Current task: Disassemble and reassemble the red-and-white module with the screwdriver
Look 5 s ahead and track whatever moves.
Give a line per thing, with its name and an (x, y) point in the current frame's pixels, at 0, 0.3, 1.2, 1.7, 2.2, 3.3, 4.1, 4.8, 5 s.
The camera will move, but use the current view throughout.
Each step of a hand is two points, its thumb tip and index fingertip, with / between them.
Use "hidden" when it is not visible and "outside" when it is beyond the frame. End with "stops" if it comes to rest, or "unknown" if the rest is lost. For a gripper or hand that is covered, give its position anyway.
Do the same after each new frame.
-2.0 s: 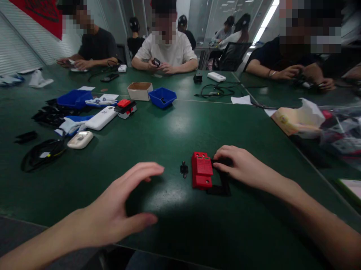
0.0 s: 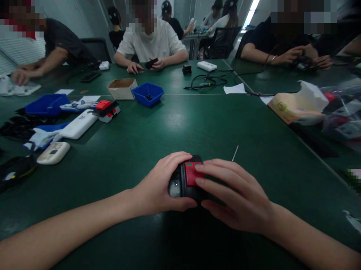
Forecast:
red module: (194, 173) (194, 178) (194, 178) (191, 179) (192, 182) (187, 176) (177, 154) (158, 151) (164, 157)
black square frame: (190, 180) (190, 175) (193, 165) (191, 165) (192, 170) (194, 168) (167, 162) (171, 154) (177, 157)
left hand: (195, 209)/(194, 159) (195, 216)/(194, 167) (188, 191)/(194, 166) (188, 193)/(188, 149) (190, 198)/(191, 156) (191, 196)/(179, 140) (185, 170)/(181, 150) (164, 146)/(166, 142) (171, 152)/(172, 144)
right hand: (203, 199)/(194, 181) (196, 189)/(195, 166) (200, 191)/(197, 168) (199, 192)/(196, 172) (193, 203)/(199, 154) (194, 202)/(207, 147) (182, 179)/(172, 171) (174, 192)/(171, 165) (176, 189)/(173, 170)

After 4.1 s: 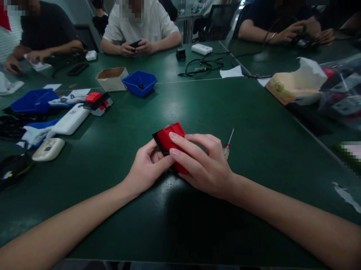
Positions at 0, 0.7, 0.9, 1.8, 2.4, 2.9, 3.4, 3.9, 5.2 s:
red module: (173, 143) (153, 142) (160, 147) (174, 147) (173, 145) (176, 147) stops
black square frame: (162, 150) (166, 142) (172, 145) (162, 142) (162, 142) (165, 143) stops
small black screw bracket: hidden (175, 167) (176, 171) (195, 155) (188, 159) (188, 160) (183, 165) (184, 163) (184, 160)
left hand: (180, 156)/(176, 138) (158, 134)/(161, 132) (165, 140)/(167, 133) (188, 170)/(175, 136) (183, 161)/(175, 136) (187, 170)/(177, 136) (188, 172)/(177, 135) (187, 170)/(177, 135) (186, 167)/(178, 136)
right hand: (179, 166)/(166, 158) (172, 180)/(168, 154) (174, 177)/(170, 159) (191, 151)/(185, 152) (195, 162)/(178, 154) (191, 162)/(191, 158) (186, 167)/(185, 163) (186, 168)/(187, 161) (188, 162)/(192, 156)

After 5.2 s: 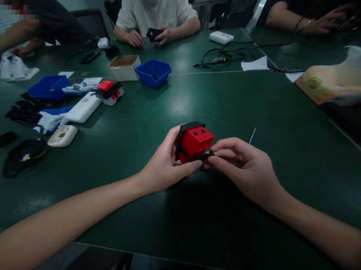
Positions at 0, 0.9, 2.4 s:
small black screw bracket: (202, 157) (199, 155) (193, 152)
right hand: (206, 159)/(210, 153) (208, 154)/(205, 155) (204, 157)/(201, 155)

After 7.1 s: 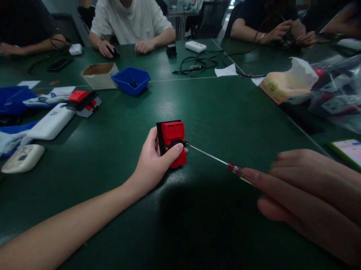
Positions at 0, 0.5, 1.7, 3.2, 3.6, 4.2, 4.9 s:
red module: (174, 141) (177, 144) (176, 142) (177, 142) (179, 143) stops
small black screw bracket: (177, 143) (181, 149) (179, 146) (180, 146) (183, 149) stops
clear-handled screwdriver: (232, 168) (239, 173) (235, 172) (235, 173) (226, 187) (221, 186) (221, 190)
left hand: (185, 145)/(173, 133) (189, 151)/(177, 134) (190, 148)/(178, 135) (189, 149)/(178, 134) (192, 151)/(180, 134) stops
right hand: (260, 202)/(236, 181) (256, 182)/(240, 186) (256, 183)/(236, 180) (249, 181)/(234, 185) (235, 199)/(228, 201) (232, 203)/(218, 200) (230, 207)/(220, 208)

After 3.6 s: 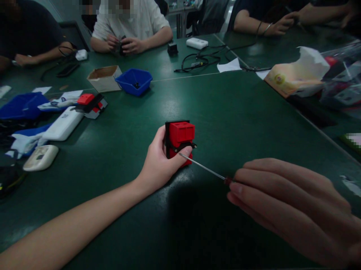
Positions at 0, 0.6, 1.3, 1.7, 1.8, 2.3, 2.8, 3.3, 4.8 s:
red module: (182, 140) (182, 141) (183, 141) (184, 141) (184, 141) (175, 133) (172, 129) (178, 132) (180, 135)
black square frame: (168, 136) (168, 136) (169, 137) (170, 137) (171, 137) (161, 130) (158, 125) (167, 125) (167, 131)
small black screw bracket: (185, 146) (186, 145) (187, 146) (188, 147) (188, 147) (180, 141) (176, 138) (180, 144) (182, 146)
clear-handled screwdriver: (228, 181) (223, 180) (223, 184) (225, 186) (226, 185) (217, 169) (205, 169) (207, 177) (204, 191)
left hand: (194, 147)/(182, 131) (194, 148)/(183, 131) (194, 150)/(183, 130) (196, 151)/(185, 131) (196, 151)/(185, 131) (186, 143)/(172, 120) (182, 139)/(164, 115) (187, 145)/(173, 116) (188, 148)/(174, 119)
right hand: (237, 192)/(230, 194) (234, 196)/(220, 193) (232, 200)/(222, 200) (234, 200)/(226, 205) (234, 203)/(223, 200) (225, 180)/(218, 172) (203, 164)/(214, 192) (205, 185)/(212, 197) (211, 210)/(196, 200)

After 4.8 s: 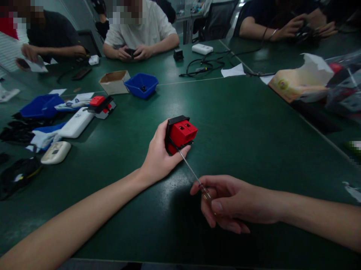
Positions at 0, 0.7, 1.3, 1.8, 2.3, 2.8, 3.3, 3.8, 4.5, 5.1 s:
red module: (182, 136) (182, 136) (184, 137) (185, 136) (189, 141) (105, 125) (96, 132) stops
black square frame: (170, 131) (170, 130) (172, 132) (173, 131) (180, 131) (100, 120) (95, 128) stops
clear-handled screwdriver: (202, 188) (202, 186) (203, 190) (204, 188) (205, 194) (204, 194) (204, 195) (204, 195) (210, 180) (222, 136)
black square frame: (100, 104) (100, 104) (100, 104) (100, 104) (100, 104) (100, 104) (100, 104) (107, 101) (99, 75) (223, 171)
left hand: (190, 148)/(177, 120) (189, 148)/(176, 121) (190, 150)/(179, 121) (190, 150)/(178, 121) (191, 153)/(184, 126) (121, 135)/(102, 125) (116, 131)/(87, 125) (129, 95)/(113, 96) (118, 87)/(93, 67) (222, 201)/(224, 178)
right hand: (208, 204)/(195, 197) (209, 203)/(200, 198) (212, 205)/(194, 202) (215, 205)/(199, 202) (215, 206)/(197, 211) (215, 211)/(201, 214) (211, 211)/(199, 213) (213, 215)/(200, 215) (210, 191)/(207, 197) (215, 143)/(216, 151)

